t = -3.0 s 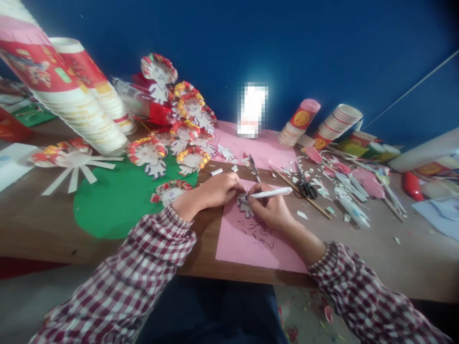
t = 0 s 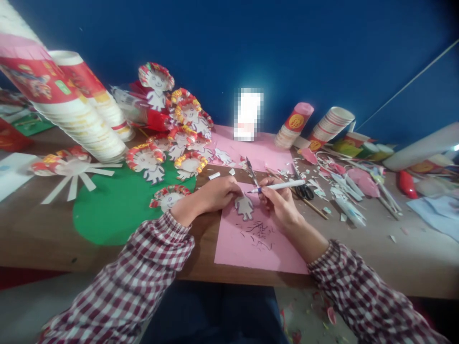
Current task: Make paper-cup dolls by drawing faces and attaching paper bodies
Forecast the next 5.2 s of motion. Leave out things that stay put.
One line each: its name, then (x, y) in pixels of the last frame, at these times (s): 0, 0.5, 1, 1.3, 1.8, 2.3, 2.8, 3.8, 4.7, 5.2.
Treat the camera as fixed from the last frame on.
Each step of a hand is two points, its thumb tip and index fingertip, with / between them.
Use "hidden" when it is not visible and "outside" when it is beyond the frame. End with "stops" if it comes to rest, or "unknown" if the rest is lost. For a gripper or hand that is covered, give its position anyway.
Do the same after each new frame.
white marker pen: (278, 186) (292, 181) (293, 180) (294, 180) (293, 181) (292, 181) (289, 183) stops
left hand: (234, 193)/(244, 197) (240, 192)/(249, 191) (240, 237)/(244, 234) (240, 221)/(241, 222) (244, 216)/(242, 221) (242, 220)/(243, 221) (252, 218)/(247, 221) (249, 216)/(252, 213) (246, 226)/(249, 222) (243, 234)/(247, 230)
right hand: (262, 186)/(263, 186) (273, 178)/(272, 180) (275, 178)/(273, 181) (276, 179)/(273, 181) (276, 179)/(272, 182) (275, 180)/(270, 182) (272, 181)/(269, 183) (272, 181)/(269, 183) (267, 184)/(267, 184) (268, 184)/(268, 184)

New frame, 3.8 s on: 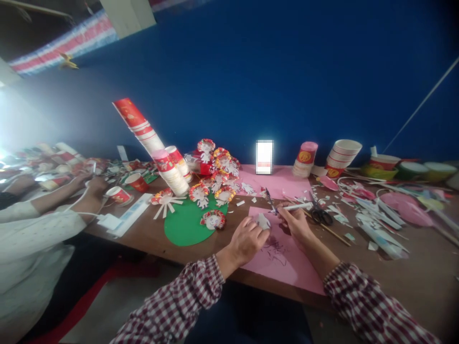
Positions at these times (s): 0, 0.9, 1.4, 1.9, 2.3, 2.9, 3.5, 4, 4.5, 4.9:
white marker pen: (295, 207) (294, 208) (293, 208) (289, 209) (291, 209) (290, 208) (288, 210) (292, 206) (275, 211) (270, 213)
white paper doll body cutout: (263, 222) (263, 222) (263, 222) (263, 222) (263, 222) (263, 222) (263, 222) (263, 222) (260, 231) (259, 232)
left hand: (264, 233)/(267, 231) (262, 241)/(265, 239) (259, 247)/(264, 245) (256, 245)/(262, 244) (258, 245)/(264, 243) (257, 246)/(260, 243) (256, 242)/(255, 239) (253, 245)/(254, 244) (254, 248)/(258, 241) (253, 247)/(257, 241)
right hand: (277, 206)/(279, 208) (275, 208)/(278, 209) (276, 208)/(279, 208) (273, 210)/(276, 210) (273, 209)/(277, 209) (274, 209)/(276, 212) (272, 213)/(274, 213) (274, 209)/(276, 207) (261, 218)/(262, 219) (259, 219)/(260, 221)

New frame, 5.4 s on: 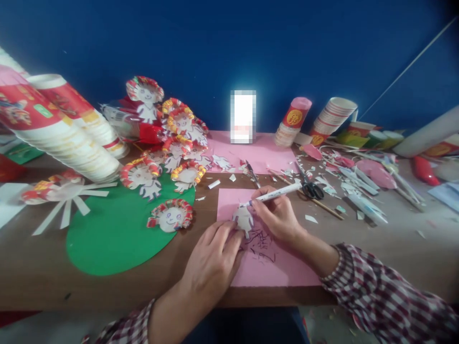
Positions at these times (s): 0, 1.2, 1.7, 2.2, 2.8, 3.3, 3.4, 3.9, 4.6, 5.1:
white marker pen: (273, 194) (263, 202) (259, 206) stops
left hand: (240, 247)/(244, 233) (250, 258)/(251, 239) stops
right hand: (251, 201)/(253, 204) (246, 211)/(247, 214) (243, 216)/(242, 219) stops

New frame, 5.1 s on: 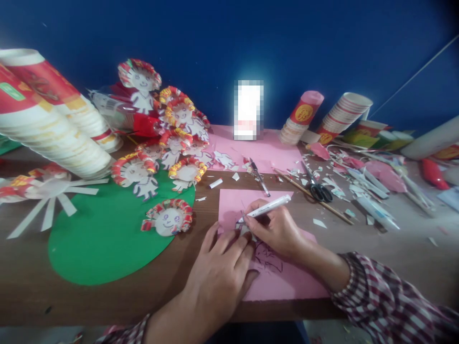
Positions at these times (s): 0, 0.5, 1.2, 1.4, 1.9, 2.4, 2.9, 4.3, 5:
white marker pen: (265, 207) (268, 204) (270, 202) (269, 203) (279, 195) (275, 197) (272, 202) (273, 198) (276, 196)
right hand: (248, 216)/(248, 222) (251, 212)/(253, 218) (251, 213)/(251, 217) (251, 214)/(251, 218) (257, 204)/(258, 209) (256, 207)/(256, 211) (252, 212)/(253, 217) (255, 208)/(255, 212) (256, 204)/(256, 209)

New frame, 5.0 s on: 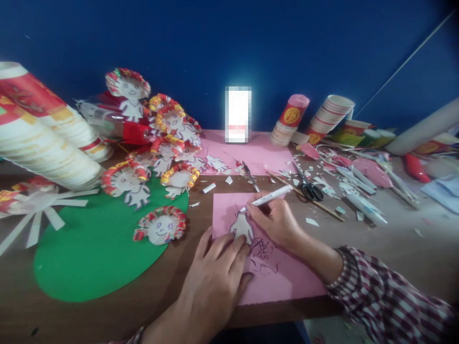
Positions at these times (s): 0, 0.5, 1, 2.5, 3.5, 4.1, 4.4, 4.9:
white marker pen: (268, 198) (265, 201) (264, 202) (270, 195) (300, 214) (297, 222) (290, 218) (294, 213)
left hand: (252, 268)/(252, 246) (253, 269)/(252, 246) (253, 269)/(252, 246) (250, 267)/(251, 247) (213, 238)/(215, 238) (210, 232)/(213, 242) (211, 231)/(215, 236) (216, 234)/(216, 240)
right hand: (249, 207)/(250, 211) (248, 211)/(248, 216) (247, 214)/(248, 220) (250, 203)/(253, 206) (307, 205)/(291, 186) (297, 225)/(289, 201) (302, 218)/(287, 197) (290, 222)/(285, 200)

